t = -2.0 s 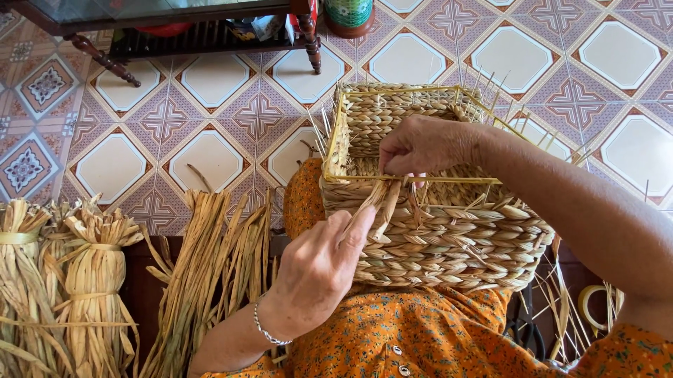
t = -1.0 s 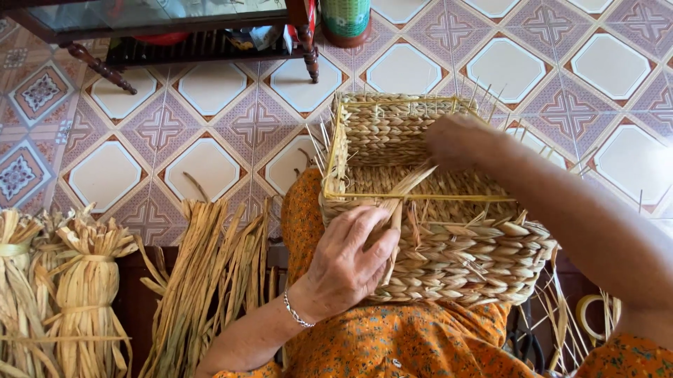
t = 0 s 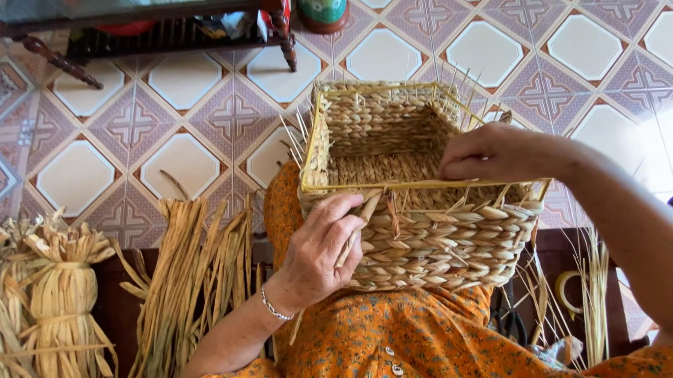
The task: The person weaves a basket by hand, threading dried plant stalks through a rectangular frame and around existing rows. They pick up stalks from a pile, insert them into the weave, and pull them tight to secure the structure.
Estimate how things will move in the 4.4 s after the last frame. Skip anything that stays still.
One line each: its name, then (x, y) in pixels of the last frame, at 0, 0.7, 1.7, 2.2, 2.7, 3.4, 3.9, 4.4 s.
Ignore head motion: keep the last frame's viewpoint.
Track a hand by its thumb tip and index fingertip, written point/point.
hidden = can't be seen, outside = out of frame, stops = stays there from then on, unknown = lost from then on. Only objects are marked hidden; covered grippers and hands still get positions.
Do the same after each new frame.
rectangular woven basket: (415, 191) (416, 193) (420, 188) (426, 185) stops
thick dried stalk: (447, 168) (469, 170) (365, 304) (349, 266) (356, 261) (279, 235) (283, 217) (284, 248)
thin greenish dried stalk: (336, 257) (334, 259) (330, 269) (346, 222) (355, 222) (366, 222) (341, 222) (306, 234)
left hand: (362, 231)/(361, 220) (360, 226)/(357, 219) (388, 246)/(398, 227) (366, 229)/(352, 204) (360, 231)/(356, 219) (377, 234)/(377, 219) (338, 226)/(345, 207) (355, 219)/(348, 202)
right hand: (447, 183)/(443, 184) (441, 192)/(435, 179) (414, 299)/(416, 292) (398, 195)/(389, 179) (400, 190)/(391, 176) (388, 187)/(385, 171) (376, 222)/(365, 190) (381, 198)/(379, 185)

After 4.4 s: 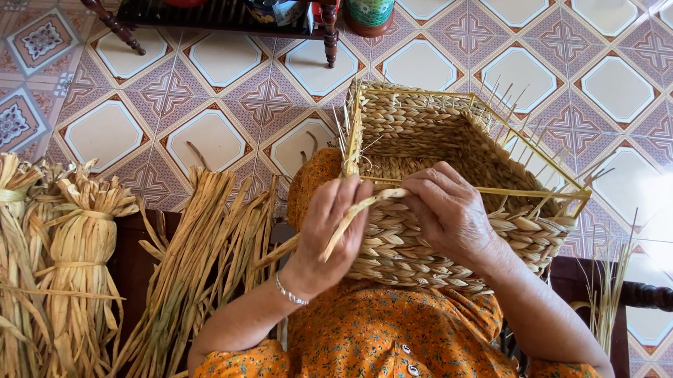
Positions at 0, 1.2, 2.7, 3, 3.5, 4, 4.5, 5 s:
thick dried stalk: (305, 233) (307, 179) (375, 252) (366, 252) (373, 249) (372, 157) (363, 162) (351, 147)
thin greenish dried stalk: (352, 213) (314, 207) (339, 230) stops
left hand: (378, 214)/(374, 196) (295, 165)/(292, 159) (380, 225)/(373, 216) (351, 199)/(364, 190) (379, 194)/(390, 192) (351, 106)/(347, 103) (320, 71)/(325, 62) (380, 185)/(370, 180)
right hand: (406, 196)/(406, 183) (388, 209)/(381, 195) (390, 224)/(384, 187) (394, 225)/(383, 195) (386, 224)/(388, 195) (404, 218)/(417, 189) (428, 202)/(418, 169) (410, 213)/(408, 190)

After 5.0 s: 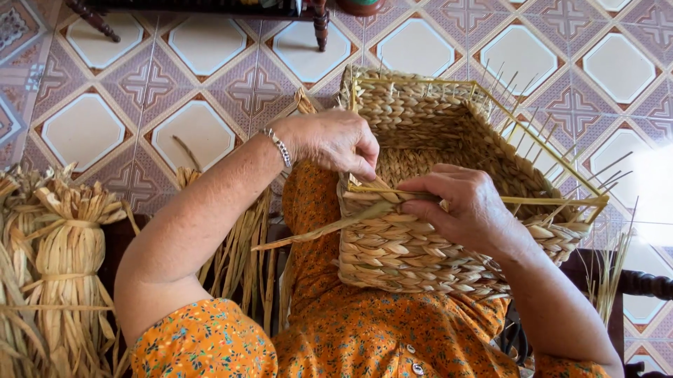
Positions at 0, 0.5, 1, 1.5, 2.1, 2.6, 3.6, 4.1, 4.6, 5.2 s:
rectangular woven basket: (457, 187) (460, 189) (460, 178) (391, 159) (387, 163) (389, 163) (386, 167) (384, 165) (376, 164) (385, 164)
thick dried stalk: (342, 147) (364, 169) (418, 85) (486, 166) (486, 166) (486, 166) (488, 166) (488, 169) (480, 171) (495, 174)
thin greenish dried stalk: (321, 231) (321, 231) (460, 211) (654, 217) stops
left hand: (374, 183)/(365, 178) (374, 145)/(380, 126) (297, 130)/(291, 117) (274, 147)/(259, 136) (280, 200)/(256, 212) (450, 214)/(463, 162) (488, 158)/(485, 156) (476, 178)/(477, 180) (479, 178)/(474, 177) (485, 180)/(497, 166)
right hand: (405, 210)/(401, 186) (417, 203)/(433, 186) (581, 98)/(559, 135) (580, 94)/(550, 119) (539, 136)/(515, 138) (506, 187)/(520, 174) (488, 205)/(489, 200) (485, 206)/(494, 187) (484, 207)/(489, 187) (496, 186)/(502, 181)

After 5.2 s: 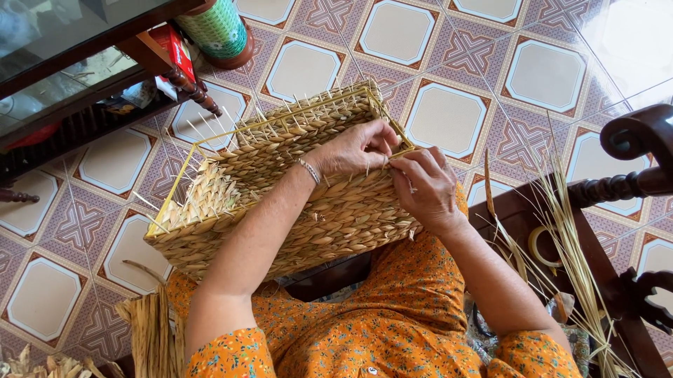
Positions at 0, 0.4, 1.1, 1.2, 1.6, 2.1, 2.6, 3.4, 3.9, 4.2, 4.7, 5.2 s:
thick dried stalk: (394, 153) (438, 161) (451, 183) (453, 180) (467, 166) (400, 197) (383, 198) (391, 202) (412, 211) (408, 206) (405, 206) (404, 192)
thin greenish dried stalk: (437, 189) (437, 189) (437, 189) (437, 189) (437, 189) (437, 189) (433, 149) (419, 152) hidden hidden hidden hidden
left hand: (388, 162)/(395, 145) (393, 161)/(389, 149) (400, 163)/(403, 160) (400, 162)/(403, 159) (391, 157)/(392, 139) (409, 206)/(408, 182) (384, 215)/(392, 190) (387, 169)/(381, 149) (395, 188)/(400, 173) (363, 166)/(361, 147) (362, 184)/(357, 182) (353, 166)/(340, 167)
right hand: (394, 167)/(395, 161) (483, 158)/(473, 159) (529, 167)/(503, 180) (534, 162)/(508, 176) (531, 161)/(514, 169) (453, 162)/(453, 142) (402, 147)/(399, 140) (405, 152)/(402, 145) (390, 161)/(390, 153) (391, 170)/(388, 152) (386, 152)/(397, 149) (389, 139)/(388, 133)

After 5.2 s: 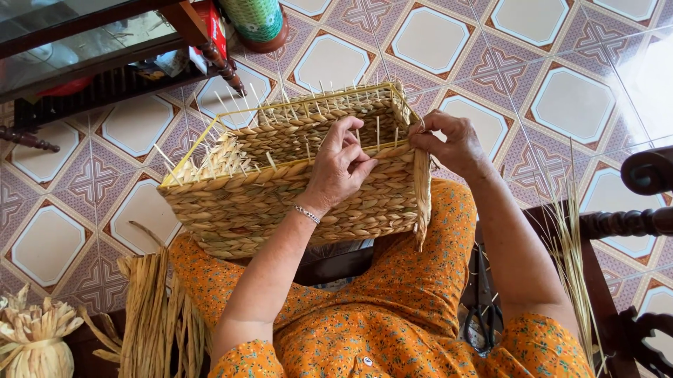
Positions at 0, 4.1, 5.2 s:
rectangular woven basket: (300, 175) (346, 146) (332, 154)
thick dried stalk: (422, 194) (463, 174) (447, 189)
long dried stalk with a blunt end: hidden (129, 346) (108, 304)
left hand: (375, 162)/(362, 162) (165, 274)/(171, 267) (120, 269)/(113, 275)
right hand: (413, 140)/(413, 134) (462, 126)/(460, 134) (458, 133)/(459, 135)

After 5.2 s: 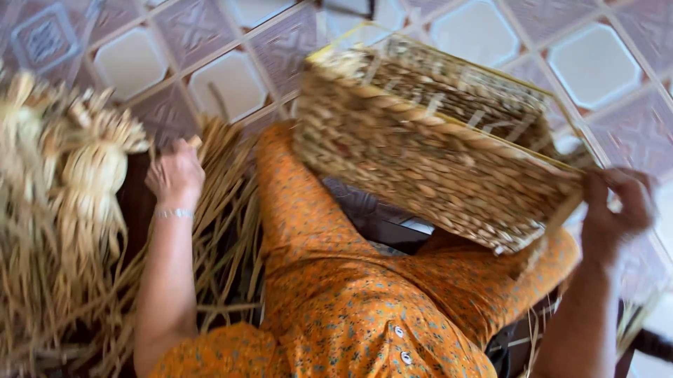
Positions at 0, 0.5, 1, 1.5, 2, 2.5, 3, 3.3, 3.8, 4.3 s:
rectangular woven basket: (442, 142) (448, 146) (454, 150) (411, 145) (407, 149) (410, 150) (408, 147) (403, 148) (411, 148) (404, 146)
thick dried stalk: (549, 231) (556, 238) (563, 245) (520, 247) (515, 244) (503, 228) (508, 171) (515, 187) (504, 173) (488, 179)
long dried stalk with a blunt end: (179, 178) (133, 225) stops
long slender tan stalk: hidden (203, 239) (232, 204) (409, 182) (412, 175) (418, 199) (436, 209) (448, 214) (468, 225) (468, 225)
left hand: (193, 151)/(183, 154) (216, 202)/(217, 197) (256, 167)/(260, 166) (511, 225)/(519, 214) (519, 192)/(533, 188) (515, 228)/(522, 220) (505, 182)/(517, 163) (519, 185)/(504, 179) (482, 164)/(501, 153) (464, 187)/(462, 180)

